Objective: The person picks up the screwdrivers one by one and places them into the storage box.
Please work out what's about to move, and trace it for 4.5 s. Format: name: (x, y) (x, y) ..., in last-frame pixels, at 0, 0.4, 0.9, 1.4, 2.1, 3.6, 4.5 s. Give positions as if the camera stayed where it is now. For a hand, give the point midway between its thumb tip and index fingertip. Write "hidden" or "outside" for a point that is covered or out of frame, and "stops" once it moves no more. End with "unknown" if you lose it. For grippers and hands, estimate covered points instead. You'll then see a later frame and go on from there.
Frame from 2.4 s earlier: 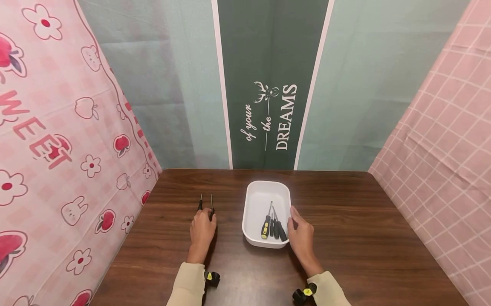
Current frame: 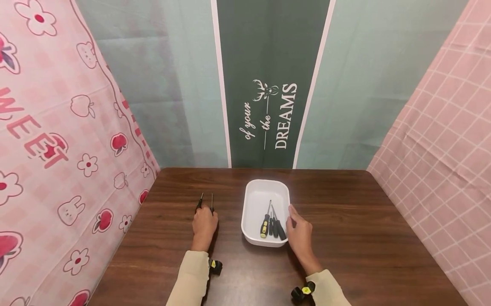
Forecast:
long black-handled screwdriver: (213, 208) (213, 209) (213, 209) (215, 209) (220, 208) (226, 207) (228, 208)
left hand: (215, 215) (216, 217) (216, 218) (218, 218) (223, 216) (228, 217) (231, 217)

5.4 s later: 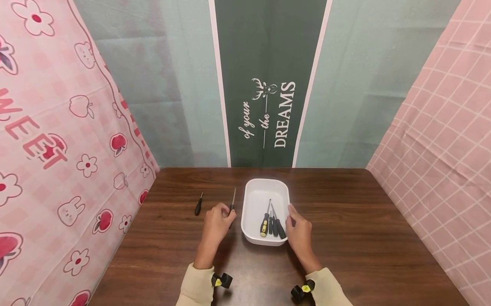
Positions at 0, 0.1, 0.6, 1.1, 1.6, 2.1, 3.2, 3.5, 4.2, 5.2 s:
long black-handled screwdriver: (232, 206) (233, 206) (236, 206) (241, 206) (245, 207) (250, 210) (252, 210) (253, 209) (257, 209) (256, 213)
left hand: (235, 216) (236, 215) (239, 216) (244, 217) (248, 217) (252, 220) (255, 220) (256, 218) (260, 219) (259, 222)

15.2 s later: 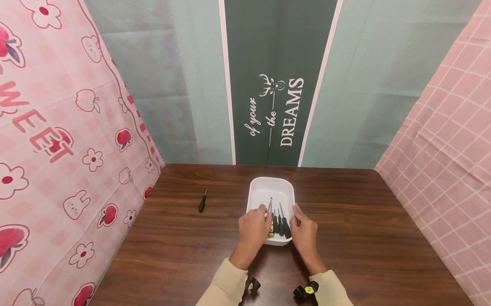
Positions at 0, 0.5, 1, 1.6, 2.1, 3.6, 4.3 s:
left hand: (272, 215) (269, 210) (264, 208) (259, 207) (258, 206) (248, 207) (243, 208)

